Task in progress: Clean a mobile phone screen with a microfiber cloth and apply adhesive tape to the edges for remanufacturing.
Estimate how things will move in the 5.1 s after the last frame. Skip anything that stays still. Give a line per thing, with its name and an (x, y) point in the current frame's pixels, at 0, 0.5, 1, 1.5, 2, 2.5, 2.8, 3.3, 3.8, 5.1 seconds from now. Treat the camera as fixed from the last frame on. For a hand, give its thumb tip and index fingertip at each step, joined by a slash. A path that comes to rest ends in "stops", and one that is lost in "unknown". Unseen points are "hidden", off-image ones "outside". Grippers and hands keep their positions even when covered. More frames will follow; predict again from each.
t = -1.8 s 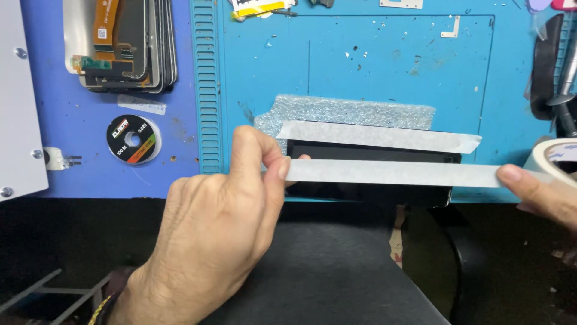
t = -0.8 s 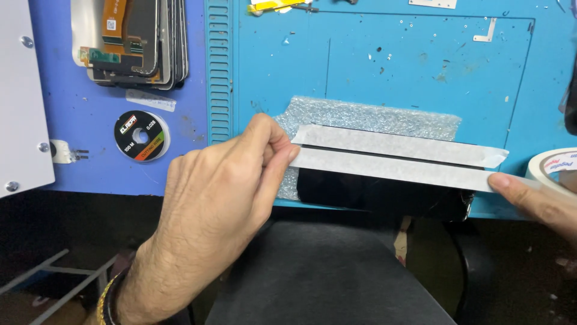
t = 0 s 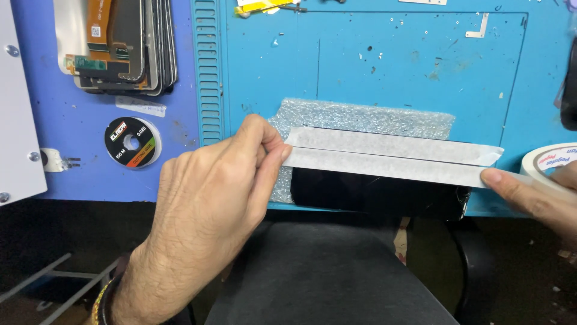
roll of white masking tape: (557, 168) (556, 169) (556, 168) (555, 169) (556, 170) (555, 170) (556, 170) (555, 167) (561, 158) outside
strip of white masking tape: (386, 167) (386, 168) (384, 167) (384, 168) (385, 167) (384, 167) (384, 166) (383, 164) (390, 164) (399, 131)
left hand: (283, 150)/(269, 153) (283, 150)/(269, 153) (281, 152)/(267, 153) (282, 151)/(268, 154) (283, 152)/(267, 154) (283, 153)/(266, 155) (284, 151)/(267, 153) (284, 148)/(264, 152) (295, 155)/(267, 158) (389, 219)/(367, 111)
right hand: (506, 211)/(493, 189) (502, 212)/(491, 188) (507, 212)/(484, 187) (509, 209)/(483, 184) (509, 210)/(488, 180) (508, 211)/(489, 174) (506, 213)/(485, 178) (514, 204)/(491, 176) (509, 194)/(477, 166) (519, 167)/(479, 115)

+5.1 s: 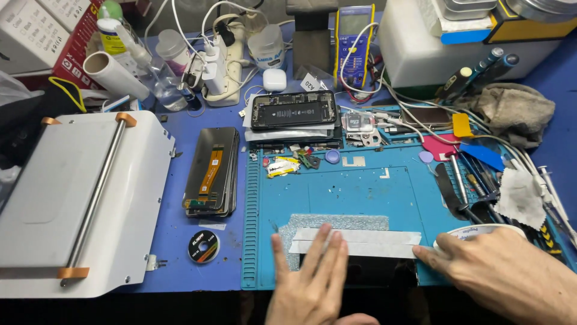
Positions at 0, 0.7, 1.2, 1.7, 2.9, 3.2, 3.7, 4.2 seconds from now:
roll of white masking tape: (480, 239) (484, 229) (494, 232) (489, 235) (475, 277) (463, 266) (547, 281) (546, 288)
strip of white masking tape: (355, 249) (363, 233) (336, 225) (335, 227) (328, 231) (328, 231) (328, 231) (372, 255)
left hand: (375, 317)/(337, 241) (438, 295)/(413, 231) (411, 234)/(418, 227) (412, 235)/(420, 233) (438, 265)/(427, 238) (416, 268)/(410, 255) (379, 310)/(378, 240) (369, 306)/(377, 231)
right hand: (460, 274)/(419, 243) (439, 252)/(450, 240) (437, 250)/(451, 240) (448, 259)/(440, 239) (467, 275)/(457, 244) (454, 283)/(425, 253) (541, 299)/(517, 260) (544, 304)/(515, 269)

